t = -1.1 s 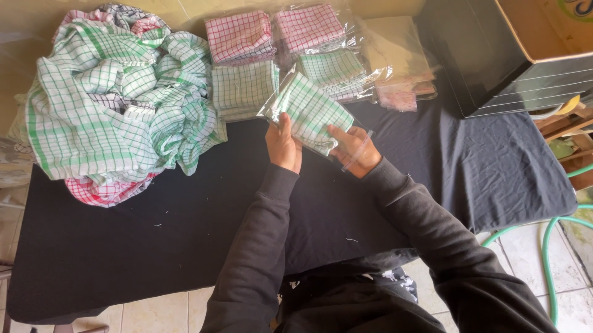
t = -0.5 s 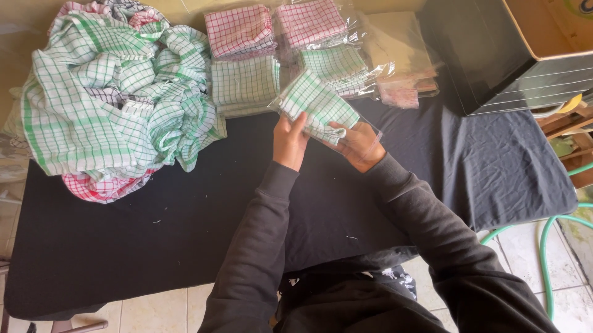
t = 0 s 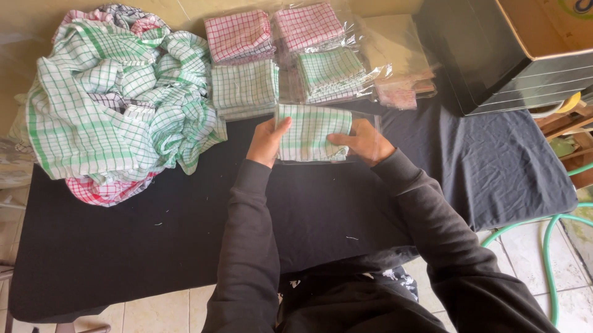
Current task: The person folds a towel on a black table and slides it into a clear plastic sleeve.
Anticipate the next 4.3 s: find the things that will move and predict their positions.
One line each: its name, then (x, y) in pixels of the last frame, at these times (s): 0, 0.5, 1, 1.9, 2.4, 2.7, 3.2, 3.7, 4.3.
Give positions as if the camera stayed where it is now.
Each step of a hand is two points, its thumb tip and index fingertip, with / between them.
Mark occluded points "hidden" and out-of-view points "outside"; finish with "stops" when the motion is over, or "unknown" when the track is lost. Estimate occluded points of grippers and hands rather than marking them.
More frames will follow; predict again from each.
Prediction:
folded green checked towel: (314, 133) (301, 104) (310, 115) (331, 128) (323, 136) (318, 135) (309, 130) (313, 135) (317, 132)
clear plastic sleeve: (324, 133) (311, 100) (320, 112) (338, 121) (326, 127) (321, 126) (308, 121) (310, 125) (313, 122)
left hand: (286, 119)/(288, 118) (273, 115)/(276, 105) (275, 117)/(283, 106) (272, 114)/(306, 127) (314, 133)/(313, 115) (308, 120)/(306, 103) (281, 108)/(292, 90) (279, 107)/(288, 92) (302, 123)/(299, 112)
right hand: (335, 136)/(337, 137) (389, 89)/(374, 85) (377, 125)/(341, 121) (382, 103)/(365, 115) (348, 110)/(352, 88) (344, 108)/(344, 112) (333, 117)/(332, 104) (338, 121)/(338, 120) (341, 120)/(343, 117)

